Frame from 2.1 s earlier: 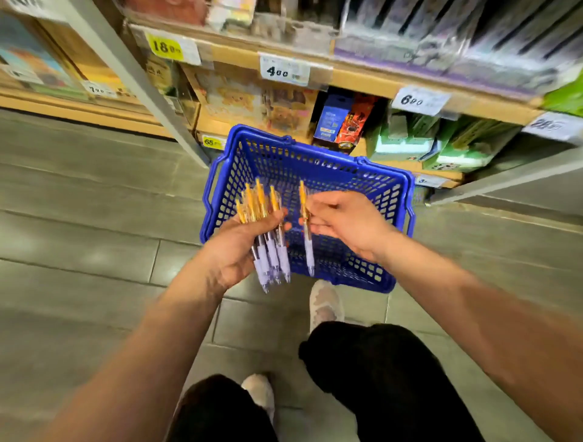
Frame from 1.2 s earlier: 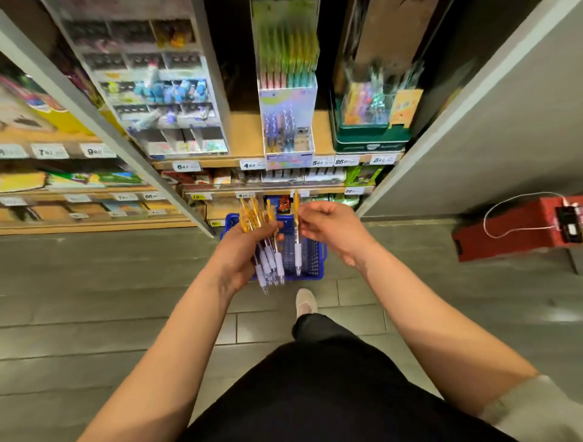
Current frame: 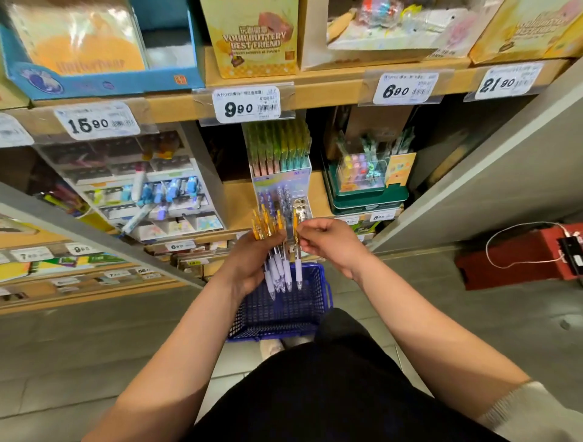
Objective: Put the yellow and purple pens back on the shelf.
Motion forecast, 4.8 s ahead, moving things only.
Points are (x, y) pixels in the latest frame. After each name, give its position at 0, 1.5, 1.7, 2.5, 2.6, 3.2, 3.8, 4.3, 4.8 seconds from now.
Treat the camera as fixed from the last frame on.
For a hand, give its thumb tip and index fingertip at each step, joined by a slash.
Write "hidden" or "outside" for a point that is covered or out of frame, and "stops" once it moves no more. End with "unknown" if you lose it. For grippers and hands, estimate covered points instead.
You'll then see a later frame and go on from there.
bunch of yellow and purple pens: (272, 251) (272, 222) (278, 221) (281, 219) (281, 219) (281, 223) (286, 222) (277, 224) (271, 226)
yellow and purple pen: (297, 248) (300, 200) hidden hidden hidden hidden hidden hidden hidden
yellow and purple pen: hidden hidden hidden (311, 184) (310, 186) (306, 198) hidden hidden hidden
yellow and purple pen: hidden hidden hidden hidden hidden hidden (298, 211) (314, 183) (300, 197)
left hand: (285, 236)/(289, 231) (280, 205)/(278, 204) (289, 204)/(288, 203) (291, 204)/(290, 205) (291, 205)/(290, 205) (293, 211)/(289, 211) (301, 208)/(300, 205) (289, 202)/(287, 209) (282, 203)/(281, 208)
right hand: (300, 231)/(297, 229) (303, 196)/(305, 203) (291, 191)/(291, 195) (317, 177)/(317, 172) (316, 178)/(317, 173) (310, 193)/(307, 198) (291, 192)/(292, 196) (319, 181)/(318, 178) (304, 196)/(304, 198)

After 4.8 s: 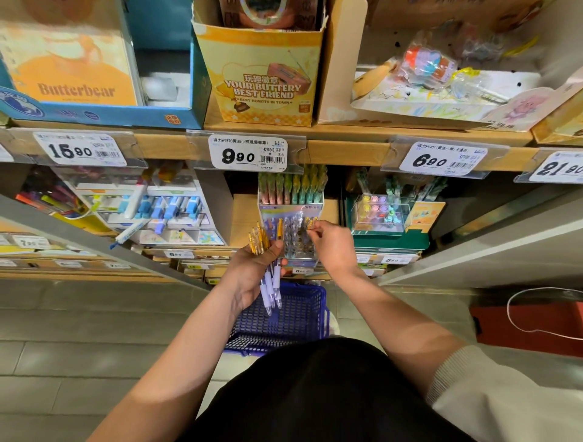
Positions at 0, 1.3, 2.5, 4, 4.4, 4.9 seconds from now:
bunch of yellow and purple pens: (267, 266) (282, 266) (279, 266) (276, 265) (283, 267) (284, 267)
yellow and purple pen: hidden hidden (297, 263) (309, 248) hidden hidden
yellow and purple pen: hidden hidden hidden hidden (297, 258) (332, 232)
left hand: (283, 244)/(281, 246) (297, 243)/(299, 247) (300, 249)/(298, 248) (282, 248)/(283, 246) (296, 250)/(302, 247) (294, 247)/(296, 249)
right hand: (311, 231)/(312, 233) (337, 217)/(340, 218) (298, 239)/(297, 237) (309, 249)/(313, 258) (300, 240)/(297, 232) (342, 225)/(342, 222)

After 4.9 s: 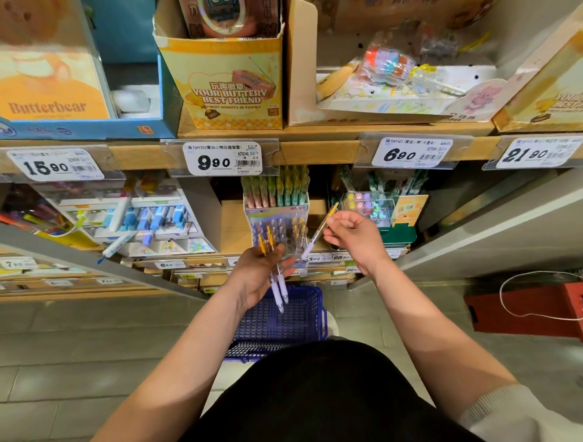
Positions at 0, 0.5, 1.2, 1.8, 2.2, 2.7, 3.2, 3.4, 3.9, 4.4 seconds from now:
yellow and purple pen: (319, 231) (307, 230) (303, 242) hidden hidden hidden hidden hidden hidden hidden
yellow and purple pen: hidden hidden hidden (292, 251) (306, 235) (299, 250) hidden hidden hidden hidden
yellow and purple pen: hidden hidden hidden (275, 271) (275, 272) (270, 268) (280, 261) (287, 259) (327, 226) (305, 244)
left hand: (282, 248)/(284, 251) (277, 251)/(278, 248) (279, 253)/(280, 248) (282, 254)/(286, 249) (277, 254)/(275, 252) (268, 255)/(274, 249) (278, 255)/(283, 250) (285, 253)/(291, 249) (274, 242)/(283, 241) (265, 241)/(277, 243)
right hand: (328, 223)/(328, 221) (313, 226)/(317, 223) (310, 247)/(310, 246) (305, 233)/(298, 230) (312, 235)/(313, 226) (304, 252)/(300, 256) (301, 239)/(301, 244) (293, 238)/(293, 239) (334, 223)/(336, 217) (311, 244)/(312, 239)

